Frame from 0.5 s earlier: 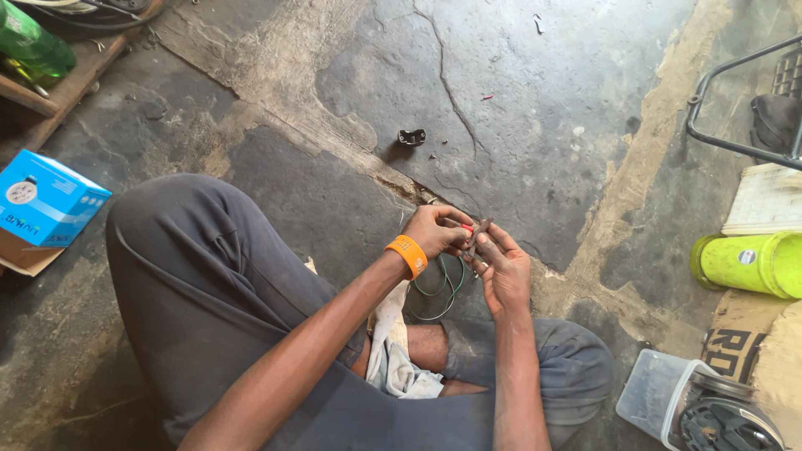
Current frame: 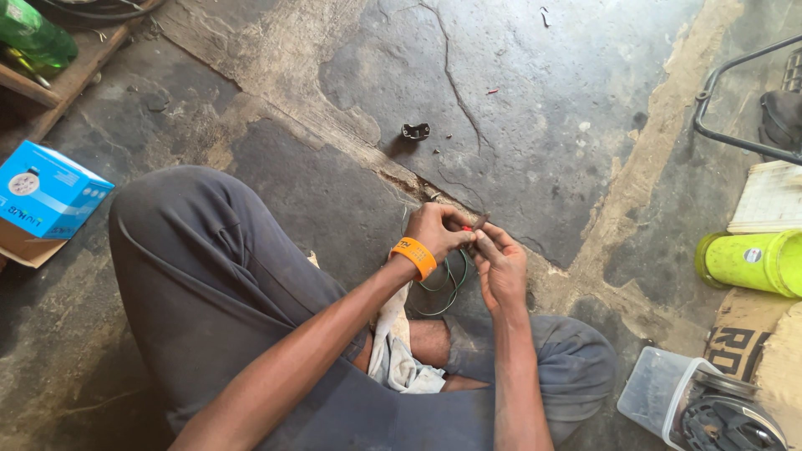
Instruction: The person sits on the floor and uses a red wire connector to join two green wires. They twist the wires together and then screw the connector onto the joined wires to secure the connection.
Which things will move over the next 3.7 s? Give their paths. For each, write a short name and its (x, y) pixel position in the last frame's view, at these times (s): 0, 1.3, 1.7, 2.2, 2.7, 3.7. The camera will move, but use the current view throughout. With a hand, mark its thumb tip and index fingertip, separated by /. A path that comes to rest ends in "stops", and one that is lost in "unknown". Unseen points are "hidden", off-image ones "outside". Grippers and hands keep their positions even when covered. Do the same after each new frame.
small red plastic connector: (467, 229) (454, 205) (484, 225) (476, 233) (536, 231) (452, 250)
left hand: (472, 236)/(467, 227) (455, 196)/(454, 192) (478, 217)/(483, 201) (473, 225)/(470, 208) (490, 390)/(515, 333) (450, 247)/(448, 235)
right hand: (482, 235)/(481, 224) (466, 248)/(461, 238) (499, 235)/(499, 228) (473, 246)/(480, 220) (549, 233)/(539, 228) (449, 263)/(450, 245)

